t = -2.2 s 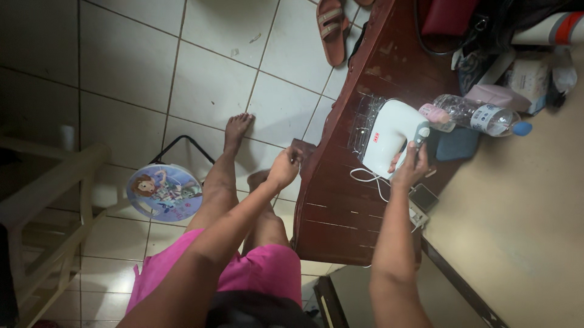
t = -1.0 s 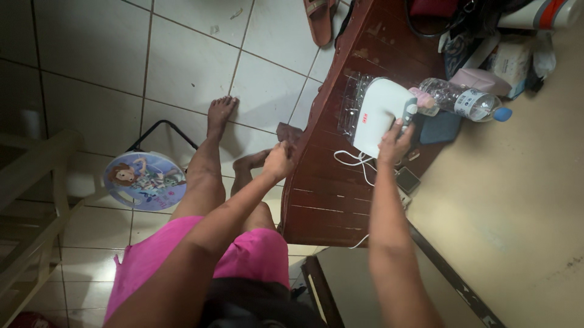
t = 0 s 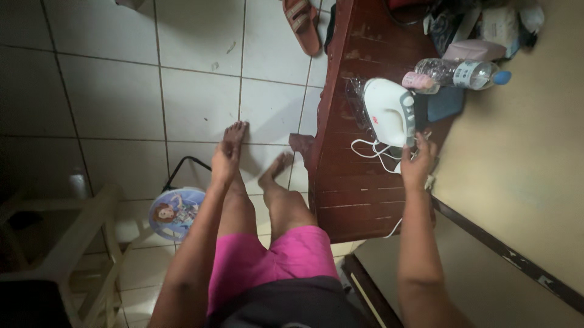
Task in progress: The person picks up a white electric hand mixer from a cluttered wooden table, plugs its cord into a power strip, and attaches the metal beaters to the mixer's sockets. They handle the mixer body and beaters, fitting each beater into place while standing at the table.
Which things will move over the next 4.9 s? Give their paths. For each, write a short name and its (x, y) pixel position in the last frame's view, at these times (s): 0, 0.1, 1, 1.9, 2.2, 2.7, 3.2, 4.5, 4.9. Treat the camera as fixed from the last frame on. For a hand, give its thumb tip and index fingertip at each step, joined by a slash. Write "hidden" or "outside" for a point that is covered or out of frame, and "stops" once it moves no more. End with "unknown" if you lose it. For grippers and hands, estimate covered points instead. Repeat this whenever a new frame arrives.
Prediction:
white electric hand mixer: (389, 111) (386, 112) (381, 103) (418, 126) (443, 174) (454, 173) (406, 135) (315, 147) (327, 152)
metal wire beater: hidden hidden hidden (405, 119) (405, 119) (405, 119) hidden (379, 109) (393, 115)
left hand: (238, 141)/(233, 141) (247, 140)/(247, 126) (279, 168)/(275, 161) (268, 171)/(266, 166) (294, 171)/(295, 168) (360, 196)/(376, 181) (356, 164)/(355, 148) (308, 158)/(303, 142) (318, 164)/(312, 142)
right hand: (405, 146)/(417, 132) (404, 140)/(416, 126) (380, 104)/(394, 99) (427, 136)/(427, 137) (452, 190)/(455, 186) (463, 192)/(461, 191) (382, 180)/(393, 158) (375, 96)/(384, 97) (390, 114)/(401, 105)

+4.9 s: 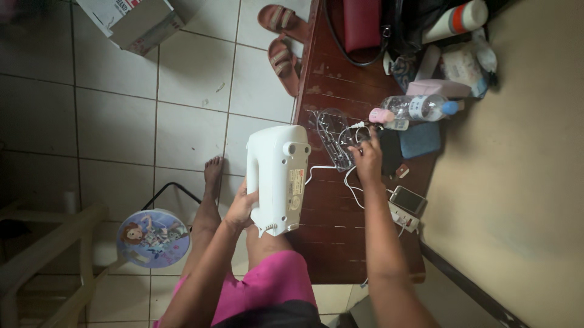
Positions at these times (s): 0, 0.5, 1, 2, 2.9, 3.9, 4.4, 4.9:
white electric hand mixer: (277, 179) (288, 182) (300, 204) (307, 248) (322, 221) (317, 228) (318, 222) (315, 206)
metal wire beater: (345, 146) (408, 187) outside hidden hidden hidden hidden hidden
left hand: (265, 190)/(264, 169) (271, 190)/(273, 172) (284, 214)/(295, 197) (310, 269)/(332, 232) (315, 230)/(325, 206) (312, 236)/(324, 213) (310, 231)/(319, 204) (302, 212)/(303, 181)
right hand: (351, 147)/(360, 139) (400, 180)/(445, 178) outside outside outside outside outside outside

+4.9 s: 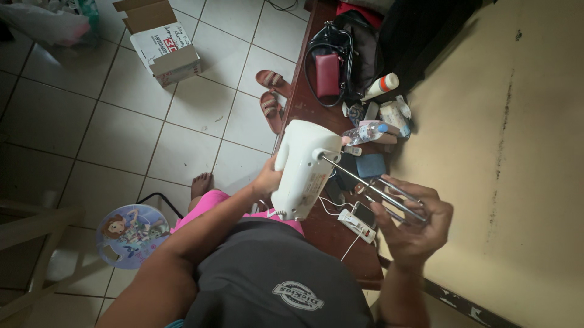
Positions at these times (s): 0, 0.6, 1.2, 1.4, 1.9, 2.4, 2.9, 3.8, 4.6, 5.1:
white electric hand mixer: (304, 169) (309, 173) (309, 170) (311, 171) (294, 172) (262, 163) (274, 166) (248, 170) (274, 157) (277, 158)
metal wire beater: (383, 194) (382, 199) (377, 194) (378, 194) (341, 182) (263, 167) (282, 176) (233, 156) (284, 140) (303, 144)
metal spiral dough hook: hidden hidden hidden hidden hidden (311, 144) (308, 140) (368, 144) (378, 147) (365, 142)
left hand: (296, 171)/(296, 154) (293, 173)/(293, 153) (290, 171)/(294, 148) (291, 174)/(295, 152) (288, 172)/(291, 158) (266, 170)/(270, 164) (278, 166)/(279, 161) (249, 168)/(263, 173) (275, 173)/(286, 157) (278, 168)/(287, 159)
right hand: (376, 202)/(420, 190) (374, 212)/(388, 188) (365, 206)/(373, 175) (364, 203)/(369, 181) (378, 221)/(388, 177) (325, 162)/(323, 160) (299, 137)/(300, 136) (363, 146)/(364, 141) (377, 145)/(372, 140) (361, 137)/(357, 133)

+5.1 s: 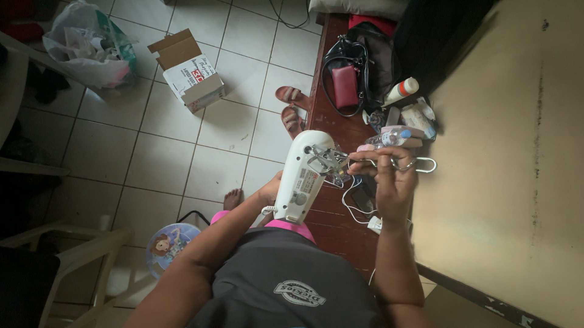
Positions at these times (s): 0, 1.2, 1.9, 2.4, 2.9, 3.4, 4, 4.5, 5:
white electric hand mixer: (302, 176) (303, 176) (305, 183) (310, 185) (294, 164) (271, 155) (247, 157) (247, 177) (276, 190)
metal wire beater: (327, 160) (339, 210) (350, 243) (356, 233) (360, 172) (353, 155) (317, 144) (293, 152) (307, 168)
metal spiral dough hook: (388, 162) (359, 203) (362, 201) (363, 217) (360, 164) (345, 138) (306, 130) (287, 144) (300, 160)
left hand: (304, 185)/(312, 175) (300, 179)/(305, 162) (293, 179)/(299, 160) (300, 179)/(304, 163) (282, 160)/(285, 151) (256, 164)/(259, 144) (232, 177)/(228, 163) (238, 198)/(234, 187) (271, 205)/(265, 197)
right hand: (384, 155)/(379, 151) (340, 201)/(346, 181) (406, 224)/(376, 194) (427, 211)/(372, 202) (387, 185)/(379, 167) (410, 163)/(390, 138) (330, 157)/(316, 153) (335, 174)/(337, 169) (340, 170)/(341, 173)

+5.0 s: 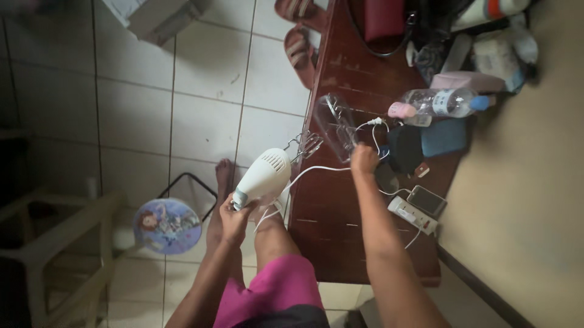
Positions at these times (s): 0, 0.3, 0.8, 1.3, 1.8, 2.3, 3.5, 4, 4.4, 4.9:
white electric hand mixer: (264, 179) (262, 180) (268, 174) (267, 178) (272, 180) (285, 194) (259, 189) (266, 194) (274, 191) (291, 193)
metal wire beater: (308, 147) (309, 141) (320, 135) (332, 134) (341, 138) (341, 139) (348, 118) stops
metal spiral dough hook: (297, 140) (295, 137) (308, 131) (318, 129) (321, 132) (325, 136) (292, 125) (298, 129) (311, 126) (330, 135)
clear plastic attachment case: (336, 126) (348, 110) (356, 110) (359, 106) stops
left hand: (257, 201)/(250, 189) (258, 203)/(253, 193) (261, 199)/(257, 192) (258, 203)/(255, 195) (265, 206)/(261, 191) (276, 225)/(273, 211) (261, 216)/(255, 208) (267, 220)/(262, 213) (273, 216)/(268, 206) (284, 220)/(281, 211)
right hand: (357, 140)/(359, 144) (353, 132)/(354, 138) (352, 135)/(355, 141) (357, 134)/(340, 136) (337, 135)/(338, 131) (358, 128)/(340, 133) (345, 111)/(356, 103) (344, 103)/(353, 92) (348, 105)/(345, 111) (325, 125)/(321, 128)

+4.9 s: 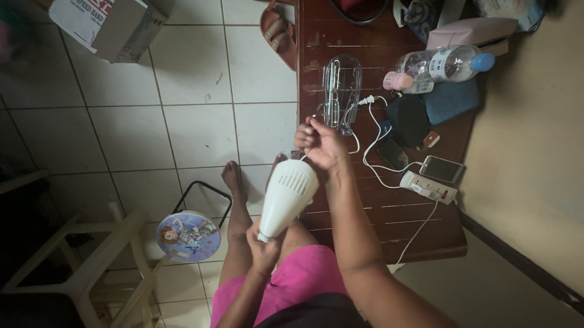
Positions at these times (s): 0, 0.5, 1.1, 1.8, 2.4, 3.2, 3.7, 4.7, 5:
white electric hand mixer: (288, 196) (296, 223) (266, 214) (275, 211) (280, 210) (282, 175) (279, 141) (264, 152) (267, 155)
metal wire beater: (332, 102) (332, 102) (332, 102) (332, 102) (334, 101) (360, 104) (310, 130) (297, 146) (299, 149)
metal spiral dough hook: (312, 135) (415, 94) (340, 83) (336, 86) stops
left hand: (286, 225)/(282, 216) (288, 253)/(280, 238) (269, 242)/(262, 233) (277, 237)/(273, 228) (281, 238)/(277, 230) (290, 202)/(285, 196) (298, 169)/(288, 159) (281, 179)/(271, 169) (285, 183)/(276, 174)
right hand: (311, 118)/(308, 122) (422, 77)/(418, 86) (334, 85)/(342, 69) (345, 90)/(337, 95) (340, 94)/(336, 98) (380, 123)/(378, 123) (313, 157)/(318, 152) (343, 82)/(337, 89) (342, 87)/(337, 90)

